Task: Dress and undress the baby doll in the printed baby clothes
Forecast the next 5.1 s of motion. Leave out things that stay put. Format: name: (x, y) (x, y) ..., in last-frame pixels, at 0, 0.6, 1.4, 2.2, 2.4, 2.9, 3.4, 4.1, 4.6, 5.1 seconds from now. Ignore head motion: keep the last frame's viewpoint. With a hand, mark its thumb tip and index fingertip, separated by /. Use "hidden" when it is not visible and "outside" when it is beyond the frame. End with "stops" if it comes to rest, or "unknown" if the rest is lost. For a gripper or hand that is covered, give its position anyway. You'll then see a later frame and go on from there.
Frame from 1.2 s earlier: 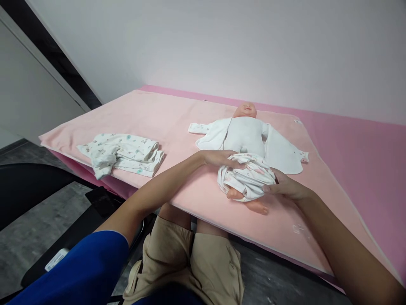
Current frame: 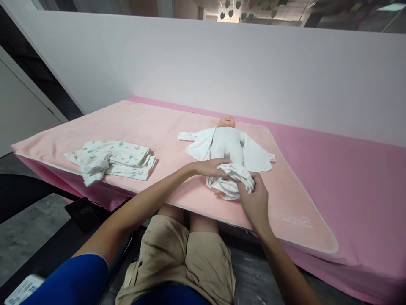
white baby pants with pink print: (231, 180) (243, 194) (237, 194) (234, 180) (234, 179) (232, 181) (229, 178) (229, 172) (226, 158) (223, 157)
left hand: (229, 179)/(235, 172) (240, 194)/(238, 180) (234, 184)/(233, 171) (227, 181)/(231, 171) (230, 176)/(231, 167) (229, 182)/(222, 172) (223, 160)/(218, 169) (218, 150)/(217, 160) (212, 131)/(202, 138) (217, 125)/(210, 130)
right hand: (238, 183)/(240, 177) (247, 199)/(250, 197) (240, 190)/(237, 185) (240, 187)/(242, 178) (238, 185)/(243, 177) (242, 159)/(242, 171) (231, 159)/(234, 160) (238, 153)/(237, 159) (244, 137)/(247, 142) (239, 129)/(241, 136)

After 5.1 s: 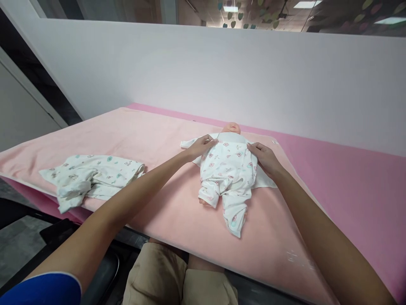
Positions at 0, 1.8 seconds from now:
left hand: (221, 140)/(212, 145) (223, 136)/(226, 144)

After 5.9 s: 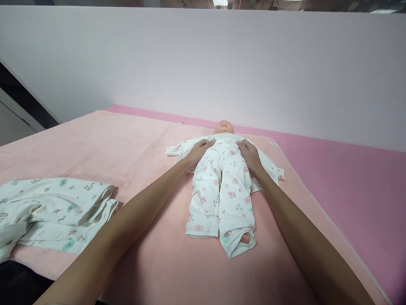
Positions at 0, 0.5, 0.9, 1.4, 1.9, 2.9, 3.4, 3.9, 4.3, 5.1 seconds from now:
white baby pants with pink print: (222, 186) (220, 183) (221, 183) (221, 181) (217, 201) (220, 200) (220, 200) (219, 192) (219, 196) (221, 189)
left hand: (217, 139)/(209, 148) (213, 133)/(210, 141) (207, 139)/(211, 137) (202, 227)/(195, 202) (172, 256)/(173, 248) (227, 257)/(223, 254) (238, 272)/(221, 243) (205, 217)/(187, 212) (198, 225)/(181, 227) (200, 175)/(203, 169)
right hand: (237, 142)/(241, 151) (235, 138)/(238, 143) (240, 139)/(242, 135) (206, 244)/(216, 241) (217, 261)/(223, 265) (257, 264)/(260, 263) (251, 266)/(264, 270) (230, 219)/(240, 220) (243, 213)/(245, 218) (246, 184)/(243, 180)

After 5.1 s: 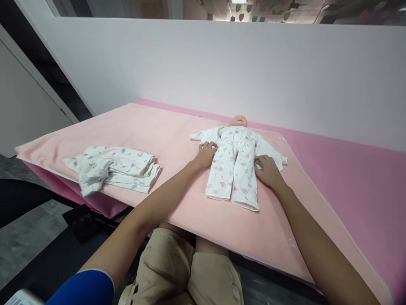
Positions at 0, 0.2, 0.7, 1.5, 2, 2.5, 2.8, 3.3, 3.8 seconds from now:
right hand: (254, 164)/(252, 162) (255, 165)/(255, 165) (252, 171)/(249, 172) (244, 171)/(250, 173) (241, 174)/(248, 174) (247, 169)/(253, 172) (270, 162)/(280, 164) (271, 164)/(283, 166) (273, 166)/(279, 170)

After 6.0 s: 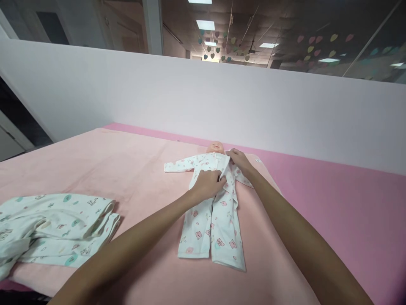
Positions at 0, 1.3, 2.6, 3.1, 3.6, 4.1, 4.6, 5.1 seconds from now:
white baby pants with pink print: (212, 225) (212, 225) (212, 225) (212, 225) (212, 225) (214, 237) (216, 238) (212, 241)
left hand: (224, 178)/(216, 184) (184, 220)/(178, 219) unknown
right hand: (225, 153)/(228, 157) (239, 229)/(249, 242) (236, 204)/(240, 209) (237, 206)/(245, 214) (235, 207)/(246, 218) (218, 228)/(220, 222) (226, 225)/(216, 211) (224, 242)/(221, 221)

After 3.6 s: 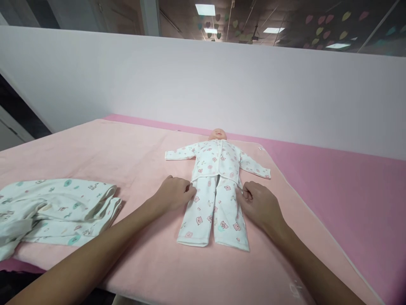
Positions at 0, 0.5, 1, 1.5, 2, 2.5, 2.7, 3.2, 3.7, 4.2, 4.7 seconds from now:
left hand: (194, 186)/(183, 196) (211, 197)/(201, 202) (210, 195)/(210, 188) (203, 219)/(204, 191) (196, 218)/(197, 206) (195, 221)/(199, 207) (193, 224)/(198, 208) (193, 224)/(195, 207) (229, 216)/(222, 208) (224, 227)/(221, 205) (224, 229)/(219, 204)
right hand: (238, 190)/(251, 200) (221, 210)/(224, 206) (230, 204)/(219, 194) (228, 221)/(224, 204) (231, 225)/(233, 223) (237, 222)/(244, 220) (242, 229)/(253, 222) (227, 225)/(229, 215) (219, 231)/(226, 223) (230, 224)/(230, 223) (230, 222)/(233, 226)

